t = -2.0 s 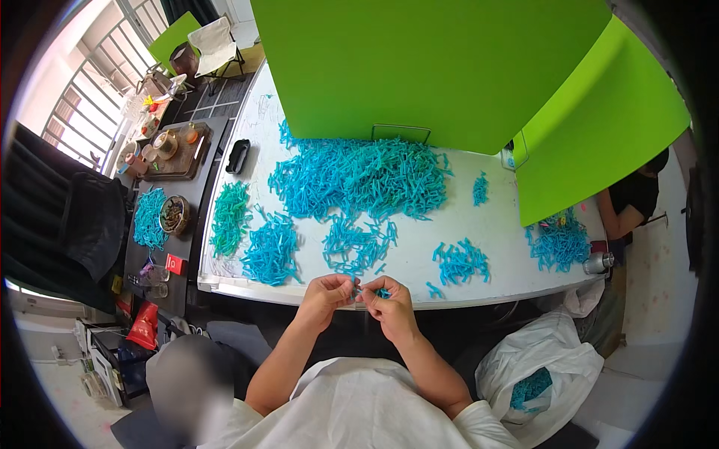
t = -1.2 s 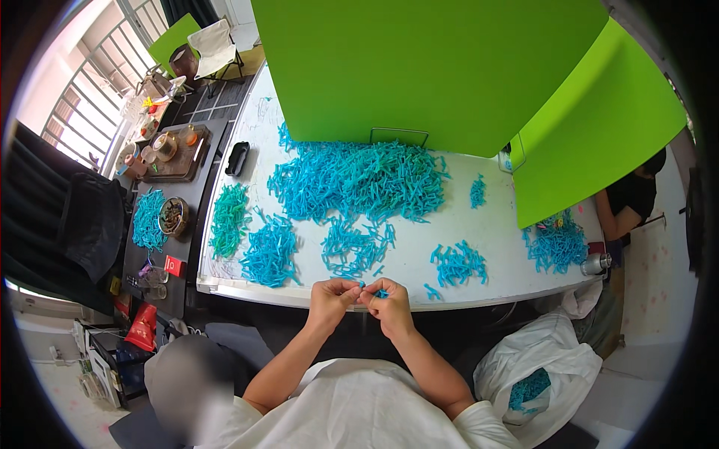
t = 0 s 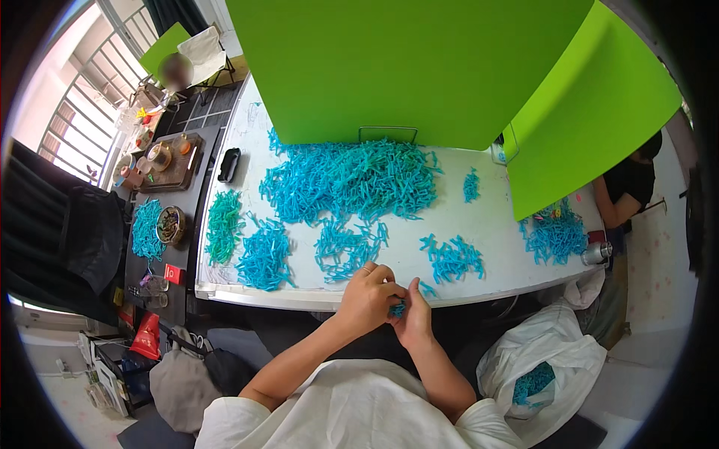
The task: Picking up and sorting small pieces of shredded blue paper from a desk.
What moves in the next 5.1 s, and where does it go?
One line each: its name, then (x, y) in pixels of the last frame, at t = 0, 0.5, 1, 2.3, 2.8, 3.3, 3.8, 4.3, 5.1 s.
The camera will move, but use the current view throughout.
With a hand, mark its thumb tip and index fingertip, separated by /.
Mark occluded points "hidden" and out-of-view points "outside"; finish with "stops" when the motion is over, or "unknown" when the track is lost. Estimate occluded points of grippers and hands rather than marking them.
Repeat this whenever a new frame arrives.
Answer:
bunch of small blue pieces: (398, 309) (384, 293) (389, 300) (370, 298) (369, 298) (387, 302) (425, 294) (380, 300) (380, 300)
small blue strip: hidden hidden (325, 279) (351, 291) (352, 292) (362, 282) hidden hidden hidden
left hand: (396, 301)/(403, 293) (362, 285)/(359, 287) (328, 283)/(328, 276) (349, 292)/(348, 293) (349, 297)/(347, 296) (365, 288)/(366, 280) (397, 274)/(398, 266) (370, 290)/(371, 286) (321, 253)/(315, 250)
right hand: (421, 279)/(390, 288) (376, 282)/(370, 281) (384, 280)/(382, 280) (351, 296)/(357, 295) (350, 299)/(355, 299) (387, 280)/(374, 289) (449, 270)/(418, 273) (389, 275)/(367, 283) (378, 285)/(376, 286)

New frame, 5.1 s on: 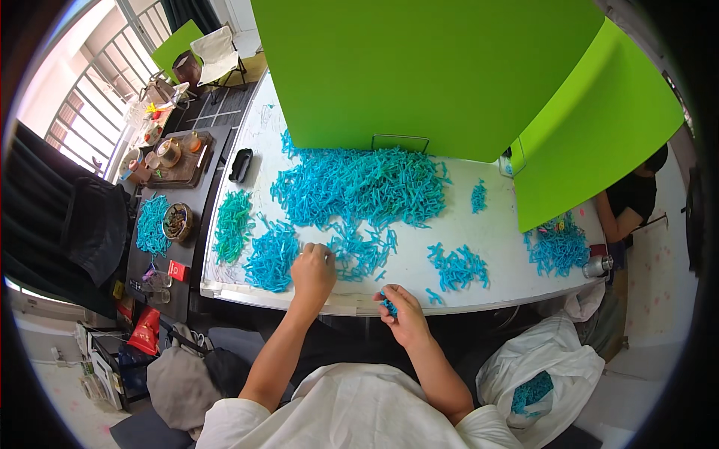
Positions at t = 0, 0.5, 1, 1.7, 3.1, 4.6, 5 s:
bunch of small blue pieces: (389, 305) (379, 298) (379, 306) (381, 307) (440, 303) (395, 303) (396, 300)
small blue strip: (330, 253) (353, 299) (356, 299) (359, 299) (420, 279) hidden hidden
left hand: (332, 257)/(326, 254) (354, 304)/(354, 298) (354, 299)/(357, 298) (357, 299)/(359, 299) (415, 285)/(418, 274) (366, 298)/(369, 294) (335, 262)/(335, 253)
right hand: (387, 290)/(385, 291) (366, 294)/(365, 293) (366, 305)/(367, 304) (363, 307)/(370, 307) (456, 281)/(436, 282) (379, 297)/(376, 295) (380, 294)/(378, 295)

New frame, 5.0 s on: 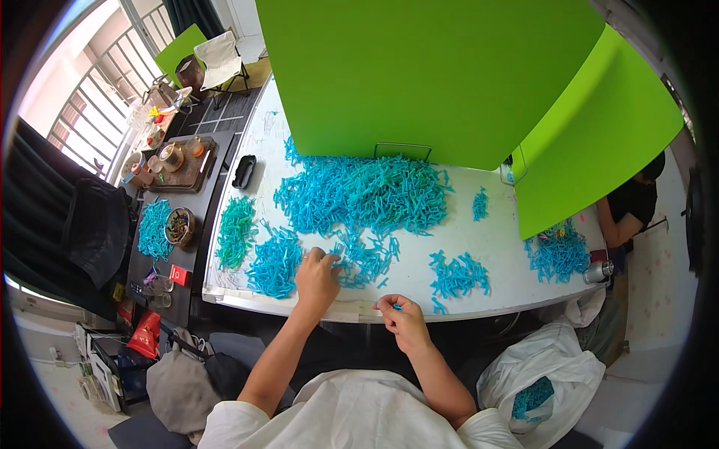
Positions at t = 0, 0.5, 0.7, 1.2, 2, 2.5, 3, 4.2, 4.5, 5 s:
bunch of small blue pieces: (398, 308) (389, 302) (387, 307) (386, 310) (386, 312) (390, 305) (394, 325) (395, 311) (392, 318) (391, 312)
small blue strip: (336, 262) (361, 301) (353, 296) (360, 301) (363, 305) (369, 302) (376, 314) (421, 290) stops
left hand: (338, 269)/(337, 260) (365, 305)/(360, 300) (361, 302)/(355, 298) (357, 304)/(362, 305) (360, 304)/(364, 306) (367, 303)/(368, 305) (375, 304)/(372, 306) (383, 314)/(387, 309) (368, 295)/(369, 295) (335, 256)/(332, 251)
right hand: (382, 301)/(380, 302) (372, 299)/(371, 295) (372, 304)/(372, 301) (370, 308)/(370, 306) (372, 312)/(374, 311) (373, 308)/(377, 307) (380, 305)/(376, 310) (406, 286)/(384, 290) (391, 292)/(381, 290) (389, 293)/(389, 294)

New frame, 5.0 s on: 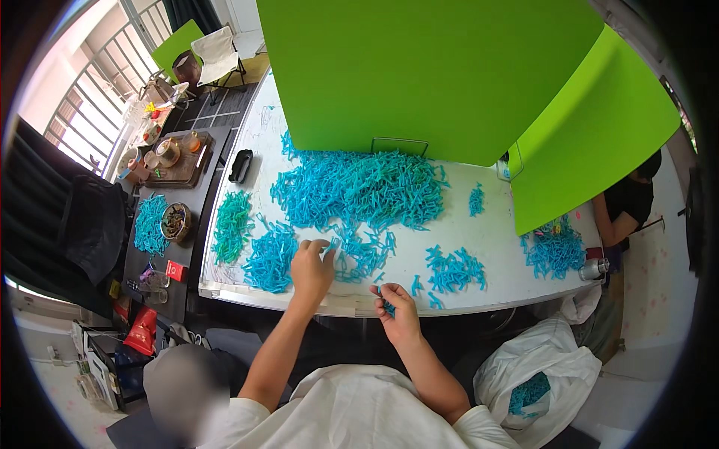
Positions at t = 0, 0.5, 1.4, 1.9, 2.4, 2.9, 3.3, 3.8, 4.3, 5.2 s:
bunch of small blue pieces: (388, 306) (387, 300) (380, 305) (385, 302) (388, 328) (392, 330) (397, 321) (384, 318) (394, 305) (390, 300)
small blue strip: (333, 245) (329, 257) (356, 296) (364, 300) (366, 318) (375, 316) hidden hidden hidden hidden
left hand: (331, 250)/(328, 246) (330, 260)/(326, 261) (354, 295)/(356, 299) (365, 301)/(363, 305) (365, 303)/(362, 307) (377, 309)/(372, 307) (407, 282)/(407, 275) (361, 297)/(364, 293) (364, 290)/(365, 285) (335, 255)/(333, 253)
right hand: (385, 287)/(385, 288) (374, 293)/(372, 292) (364, 304)/(367, 302) (366, 304)/(371, 302) (372, 311)/(367, 314) (385, 308)/(374, 313) (416, 295)/(388, 301) (387, 291)/(366, 294) (380, 301)/(378, 297) (376, 296)/(373, 295)

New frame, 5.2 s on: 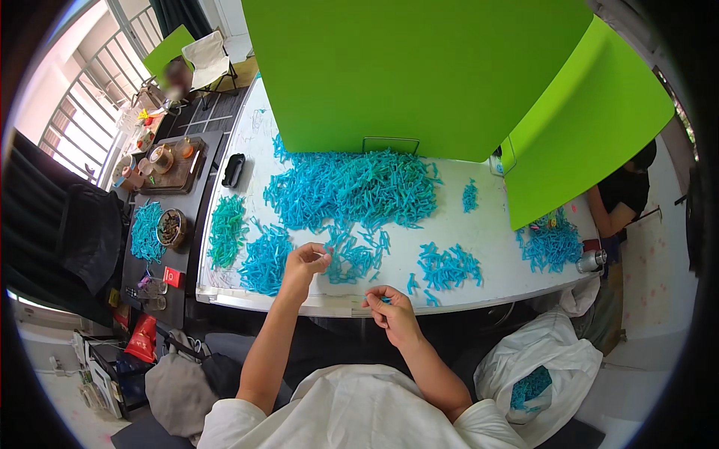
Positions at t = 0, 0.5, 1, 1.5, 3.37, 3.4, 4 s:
bunch of small blue pieces: (385, 300) (381, 294) (382, 298) (401, 320) (373, 301) stops
small blue strip: (329, 248) (357, 285) (362, 292) (384, 296) hidden hidden hidden
left hand: (329, 256)/(327, 254) (352, 284)/(353, 284) (360, 295)/(358, 296) (381, 300)/(378, 297) (345, 295)/(342, 288) (346, 294)/(343, 288) (346, 295)/(346, 296)
right hand: (371, 296)/(368, 295) (364, 289)/(367, 289) (364, 296)/(369, 295) (387, 302)/(384, 303) (356, 296)/(354, 293) (355, 299)/(353, 295) (358, 303)/(361, 301)

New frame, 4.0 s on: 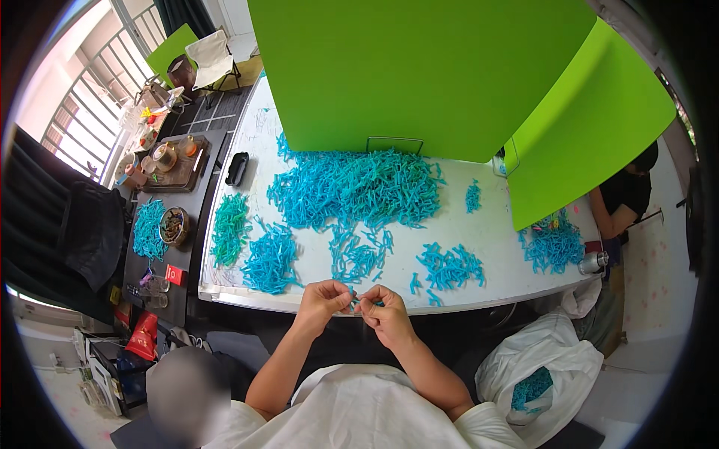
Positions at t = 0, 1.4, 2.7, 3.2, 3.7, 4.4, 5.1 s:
bunch of small blue pieces: (379, 302) (430, 306) hidden (396, 282) (388, 298) (381, 302) (379, 305)
small blue strip: hidden hidden (336, 229) (358, 285) (358, 289) (356, 293) (359, 296)
left hand: (350, 294)/(350, 295) (415, 279)/(415, 271) (340, 243)/(337, 243) (359, 292)/(358, 286) (357, 289)/(355, 287) (354, 293)/(355, 293) (358, 298)/(356, 299)
right hand: (362, 302)/(365, 300) (452, 280)/(423, 282) (386, 290)/(382, 287) (378, 272)/(377, 270) (372, 288)/(372, 287) (364, 301)/(366, 300) (361, 304)/(366, 305)

